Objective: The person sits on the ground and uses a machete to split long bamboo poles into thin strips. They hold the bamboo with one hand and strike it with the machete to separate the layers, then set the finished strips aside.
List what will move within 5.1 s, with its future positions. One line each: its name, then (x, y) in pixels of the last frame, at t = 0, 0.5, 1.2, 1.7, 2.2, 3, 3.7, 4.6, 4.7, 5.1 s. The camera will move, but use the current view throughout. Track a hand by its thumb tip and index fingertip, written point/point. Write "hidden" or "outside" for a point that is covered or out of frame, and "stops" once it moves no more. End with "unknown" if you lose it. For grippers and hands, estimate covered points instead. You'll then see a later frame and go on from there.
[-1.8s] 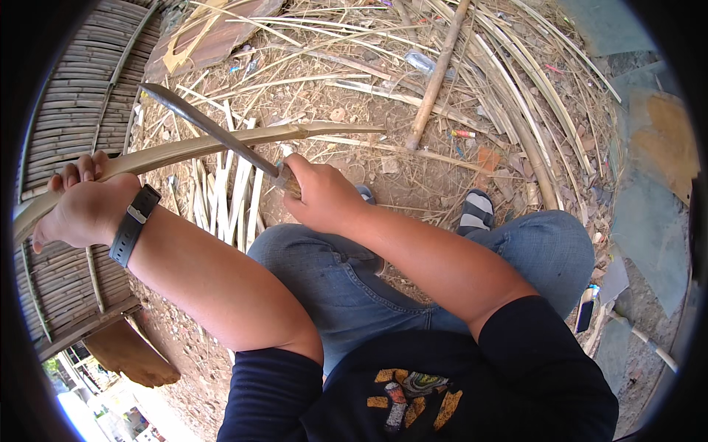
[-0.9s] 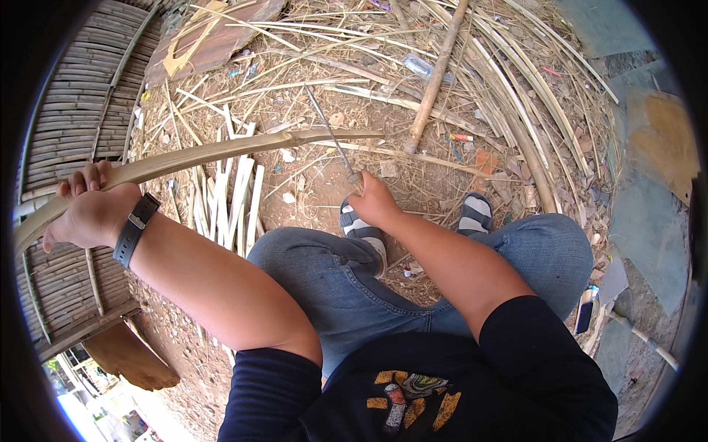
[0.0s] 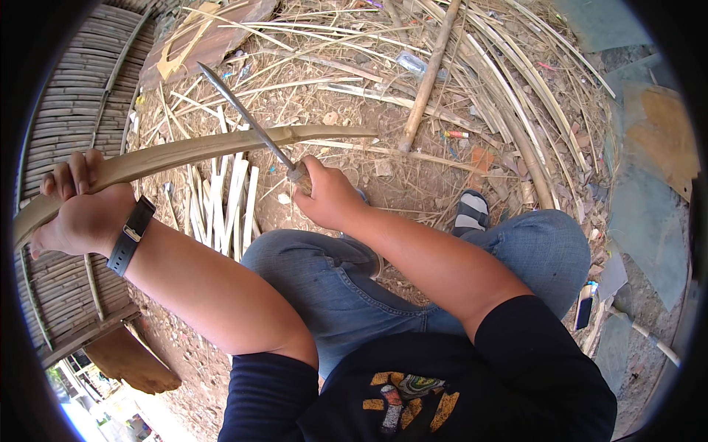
machete with wooden handle: (259, 130) (302, 124) (231, 128) (302, 126) (358, 146) (287, 92) (282, 114) (286, 120) (348, 124) (285, 110)
long flat bamboo strip: (190, 149) (183, 145) (185, 146) (187, 146) (185, 146) (196, 109) (188, 139) (194, 143) (193, 144) (199, 132)
right hand: (303, 193)/(309, 171) (319, 180)/(329, 163) (290, 183)/(297, 164) (323, 183)/(332, 168) (360, 187)/(371, 176) (301, 159)/(317, 143) (312, 181)/(320, 156) (324, 182)/(328, 158) (361, 172)/(370, 154) (311, 175)/(321, 156)

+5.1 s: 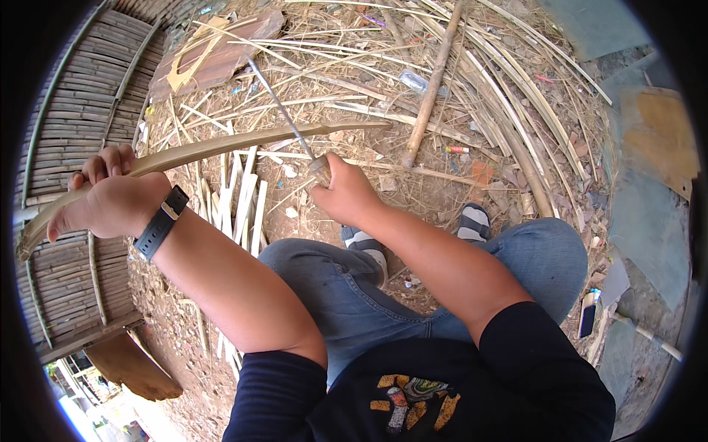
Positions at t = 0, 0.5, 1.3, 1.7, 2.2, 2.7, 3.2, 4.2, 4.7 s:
machete with wooden handle: (293, 127) (368, 146) (364, 138) (340, 136) (272, 124) (324, 132) (309, 131) (312, 128) (289, 129)
left hand: (53, 253)/(82, 176) (52, 257)/(80, 177) (50, 252)/(81, 168) (53, 260)/(80, 178) (47, 230)/(80, 174) (59, 184)/(82, 172) (56, 190)/(80, 171) (50, 198)/(77, 172) (50, 188)/(77, 173)
right hand: (319, 190)/(328, 171) (366, 190)/(376, 178) (361, 187)/(370, 177) (355, 188)/(361, 176) (310, 188)/(317, 170) (341, 183)/(351, 168) (333, 188)/(341, 170) (331, 186)/(339, 170) (321, 191)/(329, 171)

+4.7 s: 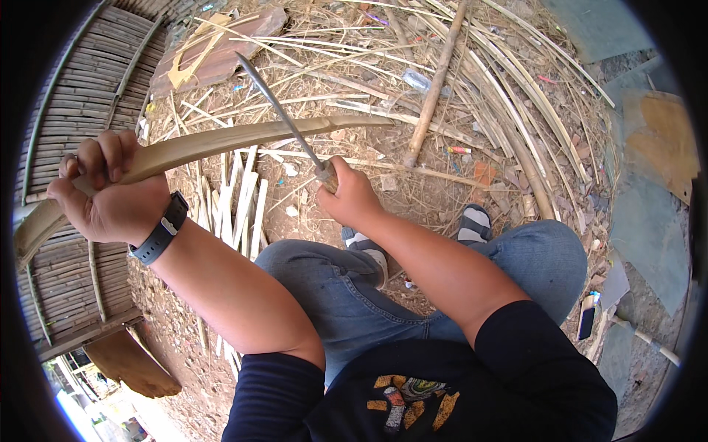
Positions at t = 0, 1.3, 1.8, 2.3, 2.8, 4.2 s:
machete with wooden handle: (292, 127) (349, 132) (319, 132) (301, 129) (299, 115) (372, 139)
right hand: (323, 189)/(331, 170) (356, 184)/(365, 169) (345, 190)/(353, 170) (331, 187)/(338, 166) (329, 178)/(337, 159) (366, 182)/(375, 170)

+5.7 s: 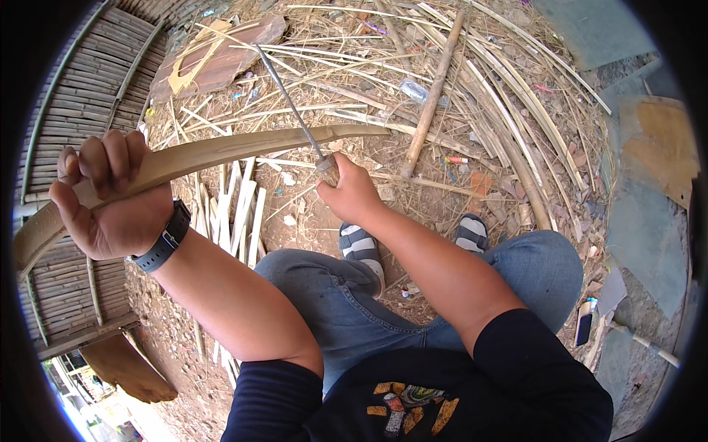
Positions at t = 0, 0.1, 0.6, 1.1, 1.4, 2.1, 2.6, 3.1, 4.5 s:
machete with wooden handle: (301, 122) (317, 126) (299, 122) (307, 122) (358, 146) (364, 150) (301, 126) (372, 149) (383, 166)
long flat bamboo strip: (215, 150) (214, 150) (217, 148) (212, 151) (210, 151) (210, 149) (212, 148) (201, 171) (208, 171)
left hand: (56, 191)/(74, 174) (55, 194)/(73, 172) (55, 193)/(75, 168) (52, 199)/(75, 173) (54, 197)/(77, 175) (53, 197)/(73, 166) (51, 194)/(75, 169) (28, 242)/(41, 209) (56, 201)/(69, 185)
right hand: (324, 183)/(331, 165) (338, 186)/(345, 169) (327, 186)/(335, 165) (327, 187)/(337, 168) (357, 193)/(366, 179) (363, 196)/(372, 184) (321, 194)/(330, 178) (366, 195)/(377, 188) (382, 206)/(391, 197)

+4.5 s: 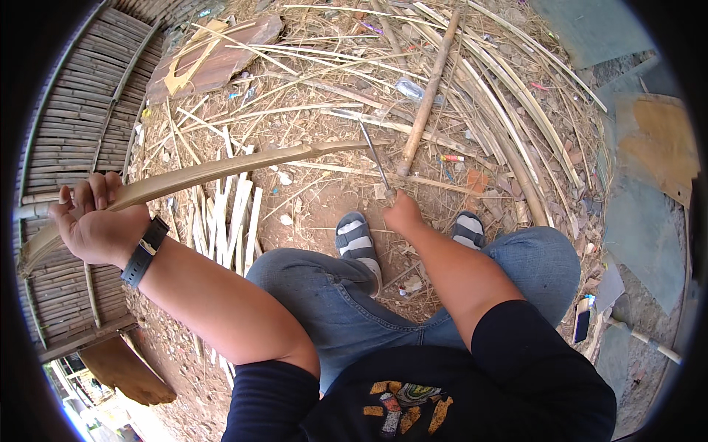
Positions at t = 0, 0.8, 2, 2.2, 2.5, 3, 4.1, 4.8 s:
machete with wooden handle: (378, 166) (387, 173) (372, 161) (335, 148) (390, 178) (381, 168) (380, 166) (322, 142)
right hand: (378, 205)/(386, 196) (380, 206)/(389, 202) (374, 198)/(383, 188) (353, 201)/(360, 186) (380, 208)/(390, 203) (375, 205)/(386, 198) (367, 205)/(373, 200) (343, 196)/(350, 176)

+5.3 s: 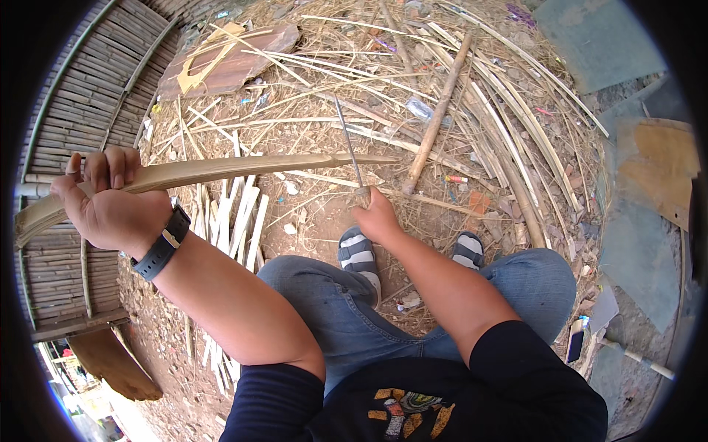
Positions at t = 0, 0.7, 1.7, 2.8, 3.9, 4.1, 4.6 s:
machete with wooden handle: (353, 157) (332, 153) (388, 162) (342, 93) (592, 111) (641, 124) (430, 51)
long flat bamboo strip: (210, 169) (210, 171) (195, 170) (254, 242) (488, 86) (461, 58) (383, 88)
left hand: (56, 181)/(79, 157) (56, 182)/(79, 158) (58, 198)/(83, 152) unknown
right hand: (355, 208)/(362, 194) (344, 207)/(352, 190) (380, 202)/(386, 195) (368, 220)/(369, 172) (561, 96)/(557, 102) (593, 110)/(591, 117) (479, 128)/(489, 102)

